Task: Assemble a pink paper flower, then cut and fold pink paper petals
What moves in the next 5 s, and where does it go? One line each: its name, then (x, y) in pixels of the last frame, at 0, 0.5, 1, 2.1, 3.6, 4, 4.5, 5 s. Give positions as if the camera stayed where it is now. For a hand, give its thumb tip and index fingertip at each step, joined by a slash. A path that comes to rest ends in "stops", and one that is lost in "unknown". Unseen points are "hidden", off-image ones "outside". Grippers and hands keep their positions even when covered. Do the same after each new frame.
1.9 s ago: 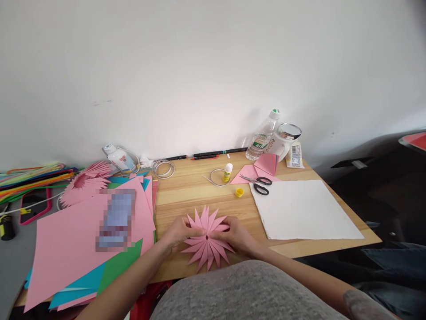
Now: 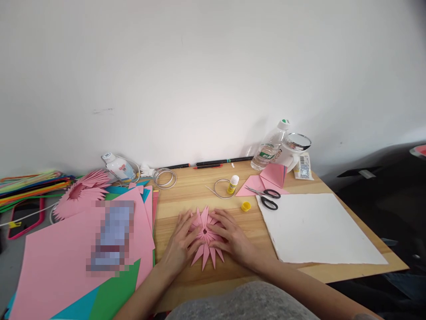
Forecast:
pink paper star flower: (205, 234) (211, 244) (213, 258) (212, 261) (211, 257) (210, 263) (208, 235) (205, 237)
left hand: (201, 239)/(204, 226) (200, 239)/(191, 209) (211, 239)/(206, 242) (212, 248)/(208, 250) (201, 257)/(205, 248) (210, 264)/(209, 255) (202, 233)/(203, 229) (206, 231)/(204, 230)
right hand: (212, 240)/(207, 227) (216, 228)/(212, 216) (213, 235)/(214, 236) (215, 248)/(211, 234) (220, 253)/(216, 239) (218, 259)/(216, 245) (215, 231)/(215, 217) (211, 233)/(211, 220)

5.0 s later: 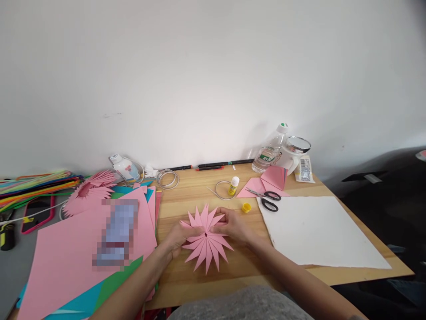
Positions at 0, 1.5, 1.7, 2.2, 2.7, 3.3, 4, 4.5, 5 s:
pink paper star flower: (206, 236) (204, 233) (204, 233) (207, 227) (207, 226) (207, 227) (208, 228) stops
left hand: (206, 230)/(205, 229) (203, 226)/(201, 225) (204, 226)/(201, 225) (199, 230)/(197, 210) (211, 239)/(210, 217) (208, 232)/(209, 220) (208, 227)/(211, 226) (210, 239)/(212, 229) (211, 239)/(214, 227)
right hand: (211, 231)/(212, 219) (212, 236)/(213, 217) (211, 234)/(213, 218) (218, 229)/(218, 211) (217, 234)/(212, 217) (214, 233)/(209, 220) (212, 231)/(203, 226) (218, 228)/(211, 221) (219, 225)/(212, 225)

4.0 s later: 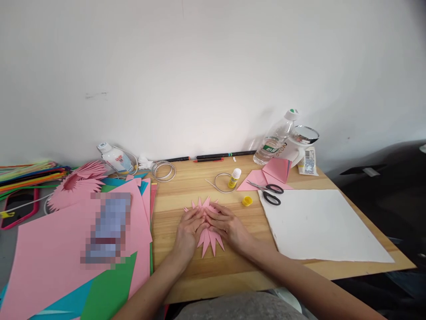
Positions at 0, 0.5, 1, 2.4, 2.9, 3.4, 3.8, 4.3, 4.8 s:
pink paper star flower: (206, 223) (208, 224) (208, 224) (209, 223) (209, 223) (209, 232) (211, 241) (214, 237) (212, 237)
left hand: (207, 222)/(210, 220) (209, 235)/(211, 224) (210, 235)/(212, 222) (211, 235)/(212, 222) (211, 235)/(212, 222) (201, 224)/(197, 199) (208, 233)/(199, 220) (211, 226)/(205, 214) (210, 220)/(201, 219)
right hand: (210, 226)/(200, 221) (217, 223)/(210, 216) (218, 220)/(210, 219) (219, 217)/(209, 210) (218, 212)/(212, 205) (216, 235)/(215, 202) (216, 242)/(220, 200) (215, 223)/(216, 211) (212, 223)/(214, 216)

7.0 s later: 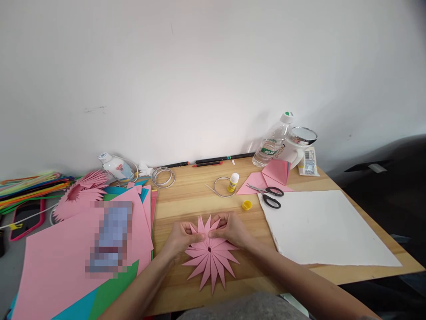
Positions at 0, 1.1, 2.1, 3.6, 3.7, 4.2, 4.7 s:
left hand: (209, 237)/(198, 238) (208, 229)/(200, 234) (212, 230)/(208, 226) (207, 237)/(201, 229) (208, 238)/(201, 232) (204, 229)/(202, 232) (209, 234)/(200, 237)
right hand: (207, 240)/(211, 228) (211, 234)/(209, 222) (213, 236)/(205, 239) (216, 235)/(216, 217) (214, 238)/(213, 230) (216, 235)/(216, 230) (214, 237)/(217, 234)

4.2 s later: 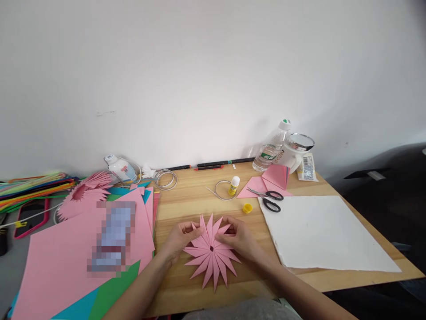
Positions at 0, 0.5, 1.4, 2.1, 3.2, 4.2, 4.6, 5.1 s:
pink paper star flower: (212, 250) (211, 251) (209, 239) (209, 232) (208, 224) stops
yellow glue stick: (234, 186) (234, 186) (234, 186) (234, 186) (234, 187) (226, 211) (225, 215) (228, 218)
left hand: (206, 229)/(204, 233) (210, 235)/(201, 238) (206, 231)/(202, 228) (194, 218)/(198, 215) (213, 236)/(214, 224) (213, 236)/(215, 233) (213, 236)/(218, 227) (214, 235)/(218, 223)
right hand: (217, 236)/(218, 231) (215, 238)/(218, 236) (218, 226)/(221, 227) (218, 220)/(220, 218) (232, 195)/(235, 184) (230, 219)/(226, 215) (229, 223)/(222, 217) (232, 221)/(226, 214)

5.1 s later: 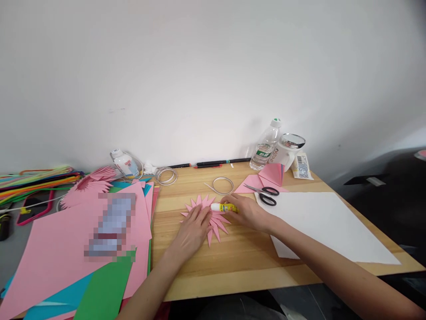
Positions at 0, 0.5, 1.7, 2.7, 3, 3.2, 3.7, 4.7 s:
pink paper star flower: (206, 217) (206, 217) (206, 217) (206, 216) (207, 217) (206, 218) (196, 214) (192, 227)
yellow glue stick: (224, 208) (219, 208) (219, 212) (241, 205) (246, 212) (244, 208) (233, 196) (230, 205)
left hand: (210, 226)/(215, 215) (210, 225)/(214, 214) (212, 226)/(213, 215) (211, 226)/(213, 215) (196, 226)/(208, 210) (194, 245)/(206, 218) (187, 233)/(188, 208) (201, 233)/(200, 225)
right hand: (227, 211)/(222, 205) (228, 213)/(220, 210) (226, 221)/(217, 218) (247, 206)/(240, 214) (249, 206)/(238, 211) (246, 202)/(235, 210) (237, 189)/(225, 199) (231, 203)/(228, 210)

